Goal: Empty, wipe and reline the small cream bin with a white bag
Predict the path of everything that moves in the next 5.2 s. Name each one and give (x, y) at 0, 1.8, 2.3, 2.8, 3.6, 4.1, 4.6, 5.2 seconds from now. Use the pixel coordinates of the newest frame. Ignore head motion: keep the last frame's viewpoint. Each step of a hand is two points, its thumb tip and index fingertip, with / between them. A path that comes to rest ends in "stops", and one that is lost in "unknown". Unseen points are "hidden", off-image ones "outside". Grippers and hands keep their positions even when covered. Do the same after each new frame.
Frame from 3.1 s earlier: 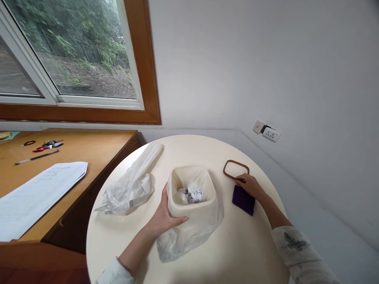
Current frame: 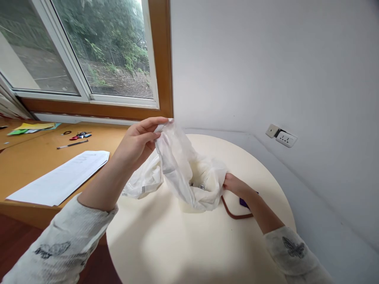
white plastic bag with trash: (189, 174) (201, 145) (203, 148) (197, 166) (202, 166) (213, 170) (196, 176) (218, 157)
right hand: (217, 180)/(213, 181) (196, 96)/(197, 91) (225, 93)/(225, 87) (201, 174)/(181, 147) (225, 155)/(229, 155) (217, 175)/(218, 175) (191, 178)/(184, 177) (180, 155)/(174, 147)

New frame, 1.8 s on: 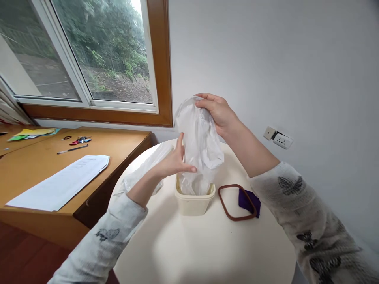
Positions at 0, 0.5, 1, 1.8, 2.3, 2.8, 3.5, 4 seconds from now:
white plastic bag with trash: (198, 148) (201, 151) (195, 169) (201, 168) (211, 172) (194, 178) (214, 160) (186, 190)
right hand: (193, 102)/(194, 98) (221, 99)/(221, 93) (200, 176)/(180, 150) (222, 158)/(226, 157) (215, 177)/(216, 176) (190, 179)/(183, 180) (179, 159)/(173, 151) (192, 165)/(186, 161)

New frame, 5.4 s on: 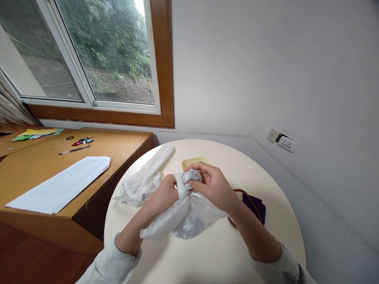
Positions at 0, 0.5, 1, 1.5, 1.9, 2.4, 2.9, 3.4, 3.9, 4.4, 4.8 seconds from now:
white plastic bag with trash: (187, 209) (177, 222) (180, 230) (185, 237) (177, 236) (173, 240) (182, 238) (180, 236) (183, 236) (190, 242) (197, 227)
left hand: (193, 190)/(193, 193) (186, 194)/(187, 195) (191, 198)/(190, 208) (189, 200)/(189, 208) (190, 199)/(191, 208) (191, 213)/(186, 205) (189, 210)/(180, 205) (188, 207)/(186, 207) (191, 211)/(188, 210) (199, 218)/(197, 215) (189, 195)/(187, 197)
right hand: (190, 182)/(187, 172) (184, 194)/(187, 193) (200, 196)/(195, 189) (194, 206)/(193, 200) (193, 209)/(187, 191) (188, 205)/(191, 203) (194, 208)/(195, 202) (209, 194)/(213, 190) (222, 195)/(224, 193) (199, 247)/(196, 205) (214, 217)/(208, 201)

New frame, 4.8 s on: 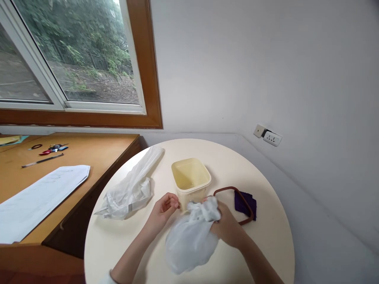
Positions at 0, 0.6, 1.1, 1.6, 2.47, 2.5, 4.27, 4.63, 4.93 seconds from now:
white plastic bag with trash: (191, 237) (232, 151) (216, 153) (221, 158) stops
empty white plastic bag: (128, 189) (128, 189) (128, 189) (128, 189) (134, 185) (134, 184) (207, 233) (224, 191) (238, 155)
left hand: (181, 202)/(178, 203) (178, 200)/(175, 193) (176, 201)/(175, 191) (174, 202)/(174, 195) (138, 204)/(138, 192) (137, 204)/(138, 193) (175, 239)/(176, 201) (147, 216)/(160, 208) (153, 169)/(163, 162)
right hand: (208, 223)/(201, 206) (239, 142)/(240, 138) (221, 158)/(220, 148) (218, 180)/(219, 164) (214, 199)/(218, 183) (214, 199)/(218, 183) unknown

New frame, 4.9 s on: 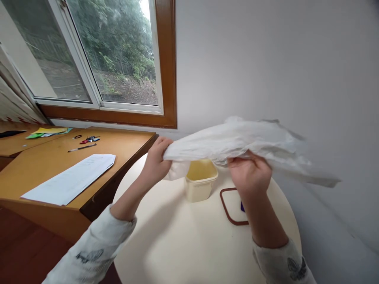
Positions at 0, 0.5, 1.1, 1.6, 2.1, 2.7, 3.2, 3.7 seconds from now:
brown square rim ring: (238, 206) (238, 206) (238, 206) (238, 206) (238, 206) (240, 202) (254, 181) (254, 181)
empty white plastic bag: (240, 146) (254, 131) (266, 129) (157, 208) (163, 205) (166, 200) (155, 193) (156, 188)
left hand: (169, 157)/(177, 151) (207, 161)/(207, 151) (190, 144)/(194, 139) (157, 159)/(161, 157) (152, 169)/(164, 161) (171, 195)/(176, 194) (175, 186)/(174, 165) (198, 191)/(178, 160)
right hand: (249, 148)/(240, 142) (246, 136)/(251, 129) (251, 135)/(254, 133) unknown

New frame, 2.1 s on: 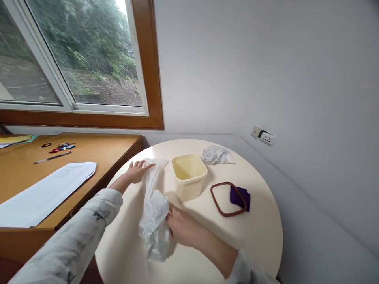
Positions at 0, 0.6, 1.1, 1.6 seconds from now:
brown square rim ring: (228, 199) (229, 195) (241, 175) (240, 175)
empty white plastic bag: (154, 209) (157, 203) (144, 197) (145, 192)
left hand: (140, 174)/(153, 164) (162, 198)/(167, 197) (166, 188)/(163, 168) (189, 191)/(167, 161)
right hand: (176, 224)/(163, 219) (227, 210)/(222, 212) (240, 184)/(236, 184) (235, 198)/(234, 188)

